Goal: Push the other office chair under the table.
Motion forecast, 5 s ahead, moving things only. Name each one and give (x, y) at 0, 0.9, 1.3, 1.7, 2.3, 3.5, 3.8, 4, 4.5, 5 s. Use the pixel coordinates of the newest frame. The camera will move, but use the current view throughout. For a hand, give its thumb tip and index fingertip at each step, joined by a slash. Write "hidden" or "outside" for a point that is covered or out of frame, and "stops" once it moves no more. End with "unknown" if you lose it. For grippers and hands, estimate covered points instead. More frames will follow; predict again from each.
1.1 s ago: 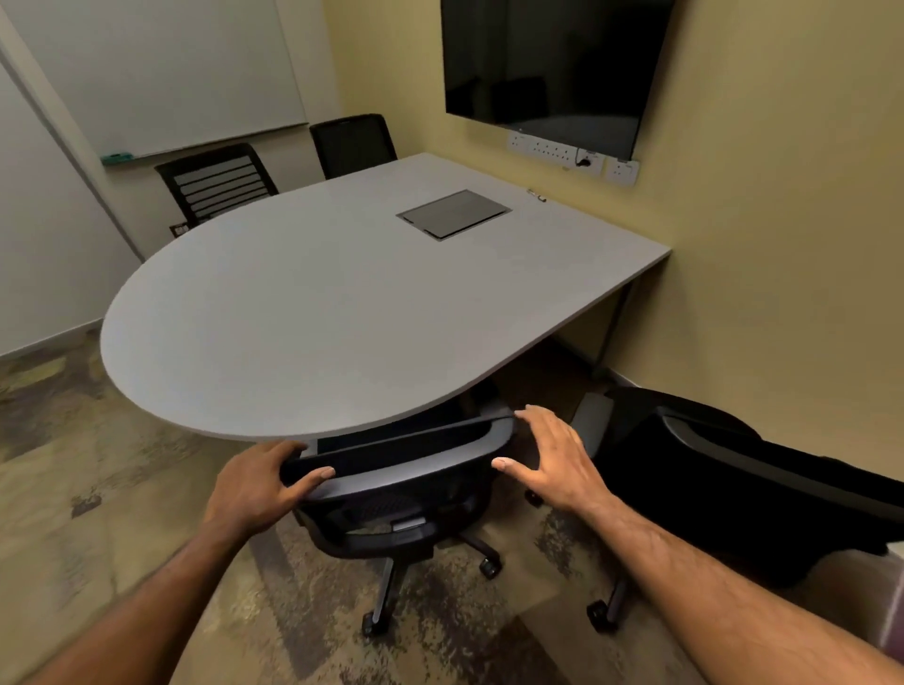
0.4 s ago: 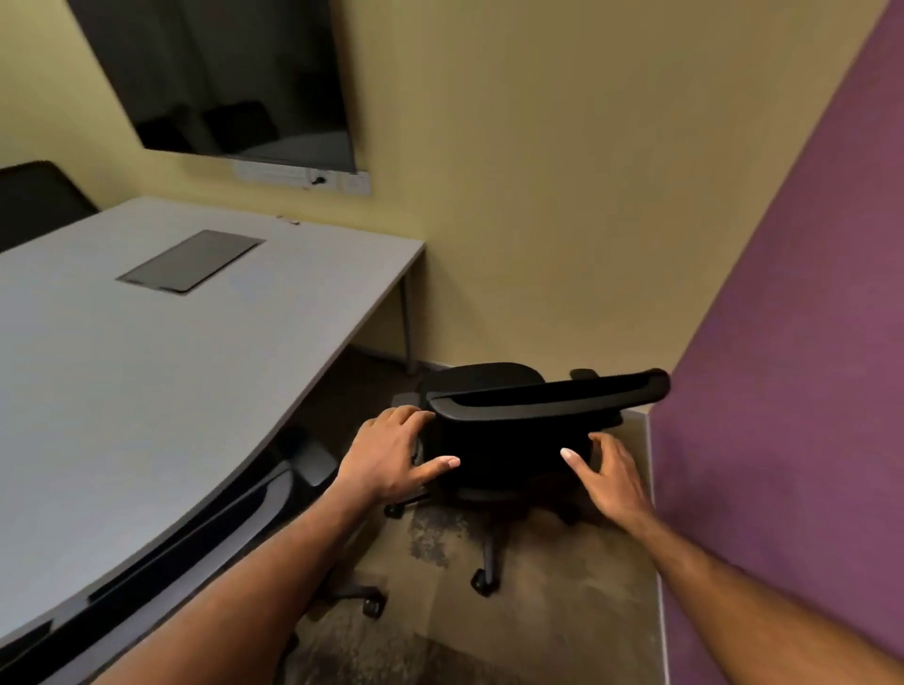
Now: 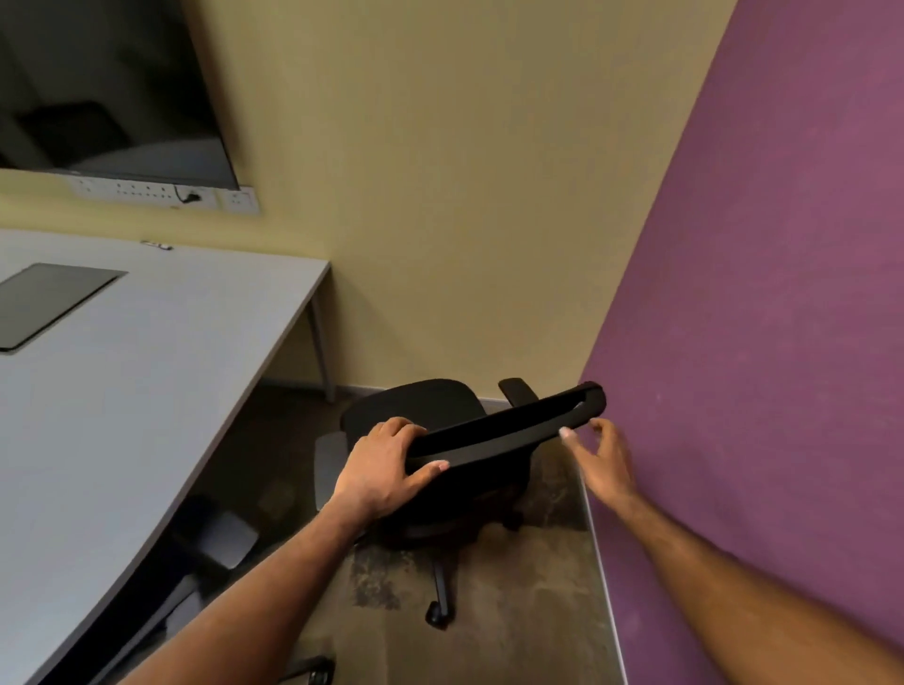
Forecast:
black office chair with dark top rail: (459, 463) (468, 428) (460, 416) (433, 392) (402, 361) (347, 335) (333, 335) (322, 335) (310, 339) (311, 336)
left hand: (446, 461)/(424, 430) (485, 444)/(437, 418) (490, 414)/(435, 400) (462, 383)/(410, 376) (435, 328)/(382, 340) (365, 282)/(318, 302) (345, 283)/(297, 302) (332, 282)/(288, 303) (313, 281)/(269, 305) (309, 290)/(270, 313)
right hand: (562, 433)/(589, 424) (569, 358)/(577, 354) (546, 333)/(549, 329) (505, 306)/(510, 304) (449, 271)/(452, 268) (351, 244)/(349, 248) (336, 245)/(336, 248) (324, 247)/(325, 248) (317, 252)/(311, 247) (319, 270)/(313, 264)

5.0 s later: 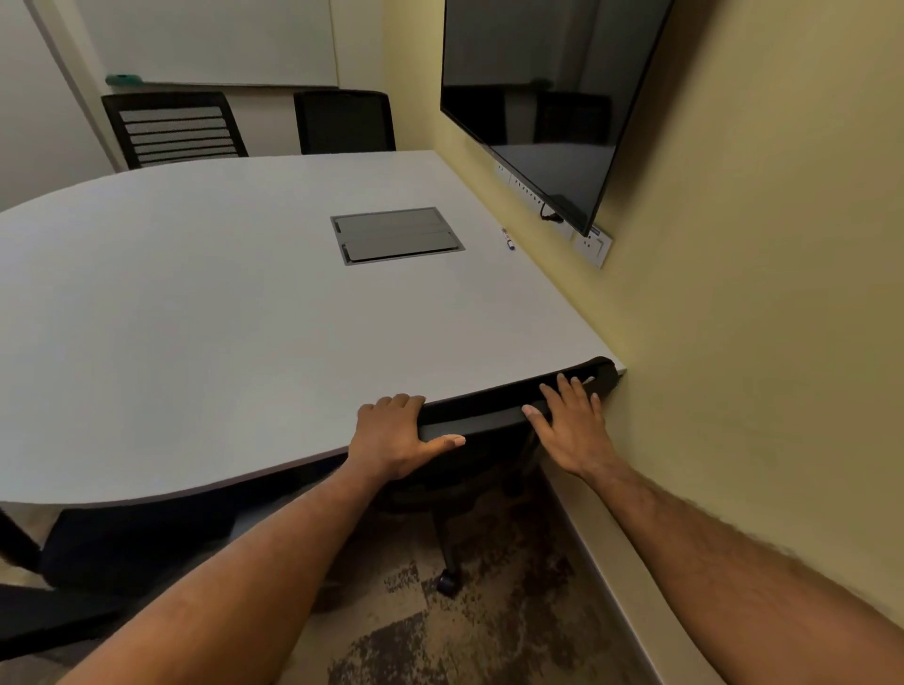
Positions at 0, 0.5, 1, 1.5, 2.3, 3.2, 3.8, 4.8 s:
black office chair with grey top rail: (99, 572) (99, 572) (99, 572) (99, 572) (74, 604) (129, 592) (117, 586) (131, 581)
left hand: (462, 434)/(422, 409) (338, 552)/(299, 484) outside/(21, 663) outside outside outside outside outside
right hand: (530, 405)/(545, 384) (480, 479)/(502, 430) (359, 572)/(379, 507) outside/(46, 598) outside outside/(38, 662) outside outside

